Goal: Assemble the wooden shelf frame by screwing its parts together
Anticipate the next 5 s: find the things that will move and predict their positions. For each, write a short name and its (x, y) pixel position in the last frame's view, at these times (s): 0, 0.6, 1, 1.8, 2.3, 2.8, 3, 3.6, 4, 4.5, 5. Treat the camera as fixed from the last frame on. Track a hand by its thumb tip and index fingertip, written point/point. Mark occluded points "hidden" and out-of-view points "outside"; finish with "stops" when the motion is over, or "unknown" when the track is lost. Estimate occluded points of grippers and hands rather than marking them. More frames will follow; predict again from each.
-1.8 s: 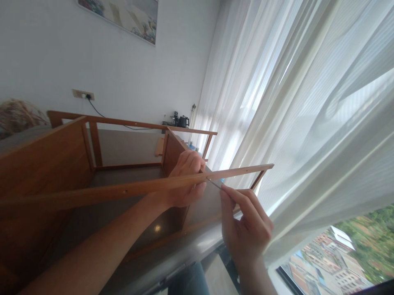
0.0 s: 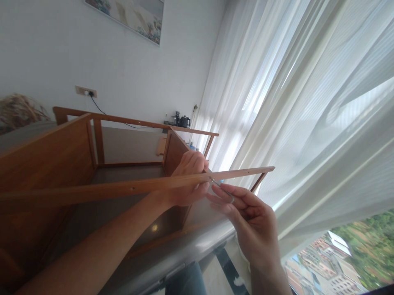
right hand: (222, 203)/(221, 187) (225, 193)/(223, 189) (224, 198)/(226, 192) (219, 206)/(224, 195) (222, 208)/(223, 197) (231, 193)/(232, 188) (229, 198)/(234, 190) (228, 201)/(232, 197) (226, 201)/(229, 195) (222, 213)/(226, 198) (223, 207)/(228, 196)

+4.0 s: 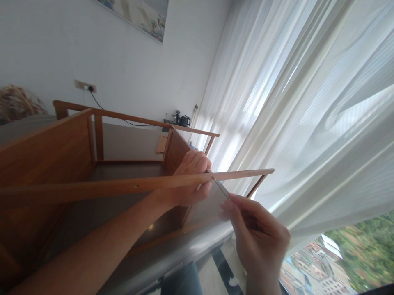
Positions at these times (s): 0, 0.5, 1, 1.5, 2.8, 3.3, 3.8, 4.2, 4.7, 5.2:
right hand: (228, 202)/(230, 196) (222, 214)/(228, 199) (224, 207)/(230, 197) (230, 198)/(230, 195) (233, 200)/(235, 198) (229, 207)/(226, 200) (226, 207)/(227, 198) (229, 198)/(229, 196) (236, 193)/(236, 189) (233, 202)/(236, 193)

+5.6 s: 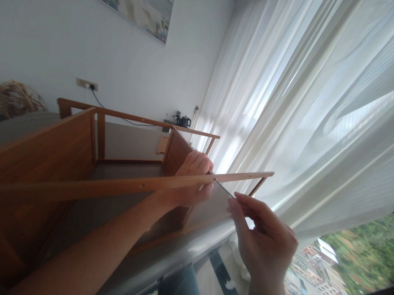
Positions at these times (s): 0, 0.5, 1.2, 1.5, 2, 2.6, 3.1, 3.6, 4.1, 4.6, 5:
left hand: (209, 179)/(209, 179) (208, 180)/(209, 179) (208, 180)/(209, 180) (209, 180)/(209, 181) (209, 180)/(209, 180) (210, 180)/(209, 180) (207, 187)/(219, 181) (211, 173)/(212, 182) (215, 174)/(212, 183) (214, 172)/(213, 180) (212, 171)/(212, 177)
right hand: (233, 202)/(236, 197) (225, 210)/(228, 198) (227, 205)/(228, 198) (227, 203)/(228, 200) (234, 197)/(234, 191) (231, 200)/(233, 202) (227, 195)/(224, 219) (225, 194)/(217, 221) (222, 205)/(226, 201) (226, 200)/(225, 200) (234, 192)/(238, 185)

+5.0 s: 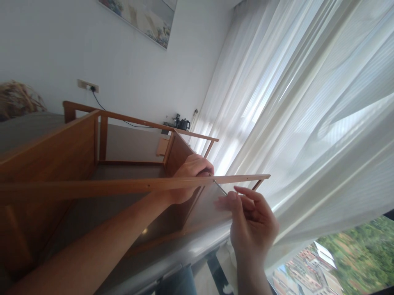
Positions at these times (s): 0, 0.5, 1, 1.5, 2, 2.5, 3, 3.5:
left hand: (211, 172)/(210, 179) (211, 172)/(210, 179) (211, 171)/(210, 180) (211, 175)/(214, 179) (212, 186)/(217, 181) (210, 181)/(215, 181) stops
right hand: (231, 192)/(235, 186) (229, 199)/(230, 202) (225, 194)/(216, 213) (223, 195)/(216, 213) (226, 201)/(220, 205) (224, 200)/(217, 206) (222, 198)/(221, 193) (224, 208)/(221, 195)

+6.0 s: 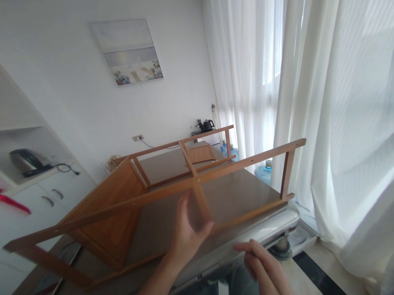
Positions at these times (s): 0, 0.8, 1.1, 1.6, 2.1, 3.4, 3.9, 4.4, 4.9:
wooden shelf panel: (192, 182) (197, 182) (197, 182) (199, 172) (196, 177) (196, 177) (196, 177) (195, 180) (194, 186)
left hand: (206, 219)/(189, 192) (209, 226)/(210, 225) (213, 224)/(209, 224) (210, 231)/(206, 220) (179, 205)/(184, 198) (202, 182)/(202, 163) (212, 225)/(198, 221) (212, 214)/(206, 214) (205, 214)/(205, 208)
right hand: (247, 248)/(235, 249) (201, 223)/(210, 223) (207, 218)/(212, 211) (200, 182)/(204, 185) (203, 180)/(206, 181) (227, 227)/(227, 234) (226, 211)/(228, 220) (211, 199)/(211, 207) (209, 200)/(213, 208)

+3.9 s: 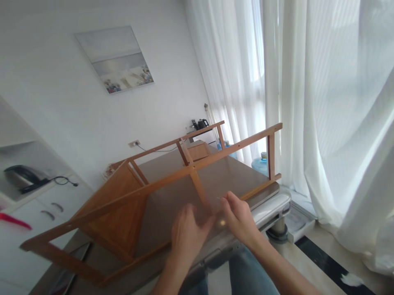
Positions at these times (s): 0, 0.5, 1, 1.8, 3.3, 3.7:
wooden shelf panel: (192, 174) (190, 174) (189, 178) (168, 188) hidden (187, 193)
left hand: (211, 215)/(198, 213) (211, 205)/(205, 206) (203, 205)/(203, 200) (173, 211)/(168, 206) unknown
right hand: (222, 199)/(224, 208) (207, 191)/(208, 198) (206, 192)/(210, 199) (203, 191)/(213, 198) stops

